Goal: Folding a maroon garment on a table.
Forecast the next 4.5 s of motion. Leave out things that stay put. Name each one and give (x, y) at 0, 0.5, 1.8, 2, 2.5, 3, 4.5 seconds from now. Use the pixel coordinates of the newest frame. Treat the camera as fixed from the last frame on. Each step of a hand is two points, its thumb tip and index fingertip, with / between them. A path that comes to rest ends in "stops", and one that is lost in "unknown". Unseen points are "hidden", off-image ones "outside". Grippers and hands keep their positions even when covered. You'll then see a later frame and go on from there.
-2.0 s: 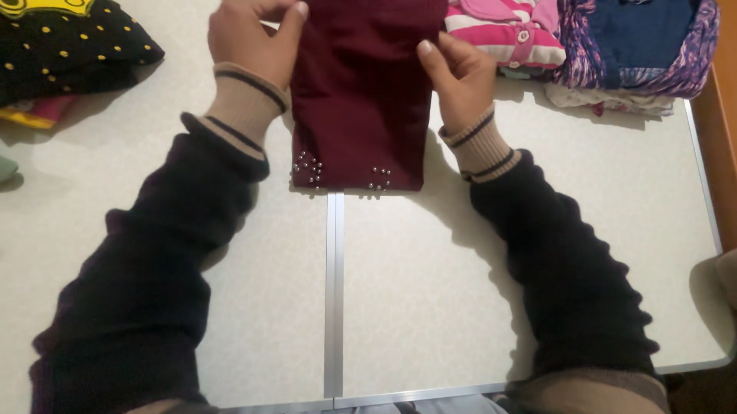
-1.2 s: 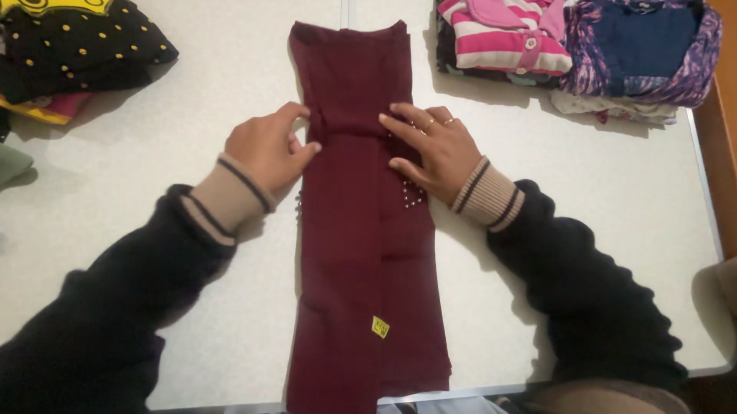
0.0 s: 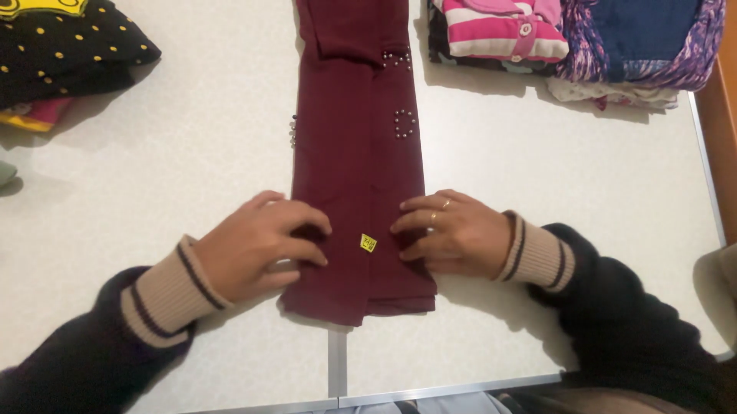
maroon beaded garment: (357, 159) (357, 100) (358, 92) (357, 90) (357, 89) (358, 88) (366, 71)
left hand: (299, 273)/(322, 256) (303, 112)/(317, 113) (307, 69)/(301, 42) (313, 66)/(315, 52) (301, 83)/(305, 72) (298, 99)/(299, 89) (326, 82)/(316, 50)
right hand: (426, 261)/(404, 251) (435, 132)/(418, 113) (412, 96)/(421, 62) (406, 87)/(405, 66) (422, 97)/(414, 88) (417, 101)/(406, 94) (413, 88)/(415, 60)

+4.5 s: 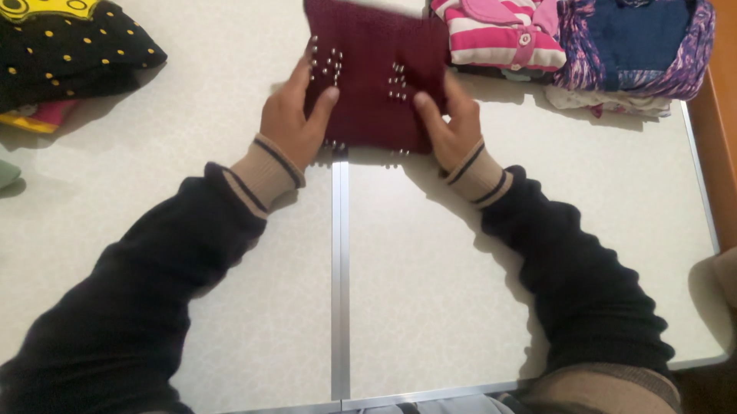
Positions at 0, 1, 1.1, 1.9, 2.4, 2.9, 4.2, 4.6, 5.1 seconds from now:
maroon beaded garment: (371, 78) (343, 125) (342, 122) (345, 94) (351, 98) (383, 99) (353, 69) (356, 93) (360, 92)
left hand: (331, 89)/(322, 57) (302, 90)/(304, 61) (299, 85)/(305, 65) (295, 80)/(270, 85) (333, 94)/(342, 112) (315, 64)/(307, 30) (318, 110)/(311, 76) (319, 112)/(318, 106) (320, 93)/(308, 71)
right hand: (417, 96)/(419, 69) (361, 203)/(348, 139) (359, 196)/(347, 134) (408, 124)/(384, 114) (369, 182)/(385, 99) (425, 108)/(412, 80) (388, 127)/(424, 68) (397, 133)/(409, 128) (409, 118)/(425, 70)

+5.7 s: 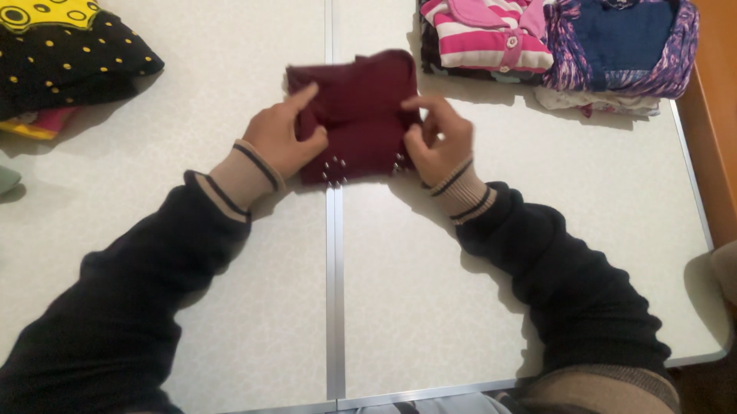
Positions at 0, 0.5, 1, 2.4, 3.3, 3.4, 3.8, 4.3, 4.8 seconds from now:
maroon beaded garment: (355, 120) (376, 141) (370, 153) (368, 144) (362, 138) stops
left hand: (322, 131)/(311, 80) (331, 122)/(312, 67) (384, 170)/(368, 107) (345, 161)/(309, 82) (369, 160)/(352, 96) stops
right hand: (422, 127)/(413, 101) (370, 173)/(357, 117) (376, 170)/(365, 115) (358, 191)/(343, 137) (373, 181)/(373, 101) (372, 181)/(372, 102) (374, 181)/(371, 104) (373, 182)/(371, 102) (394, 147)/(375, 100)

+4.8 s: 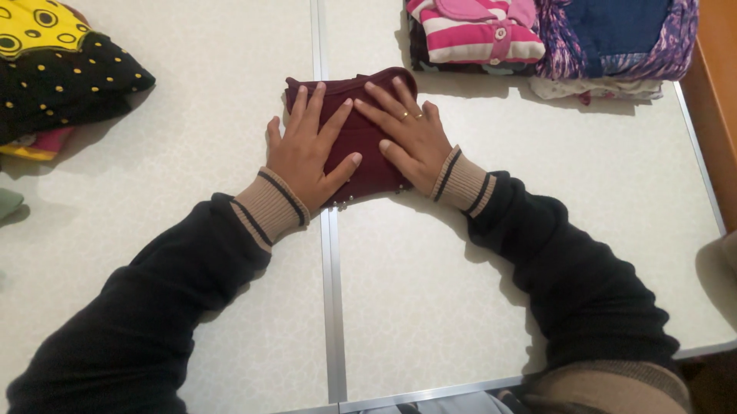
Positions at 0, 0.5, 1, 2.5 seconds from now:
maroon beaded garment: (351, 136) (350, 136) (349, 136) (339, 122)
left hand: (358, 157)/(343, 102) (358, 157)/(343, 103) (358, 157)/(341, 103) (336, 142)/(308, 83)
right hand: (385, 146)/(363, 100) (382, 143)/(394, 80) (380, 145)/(380, 83) (377, 121)/(384, 94)

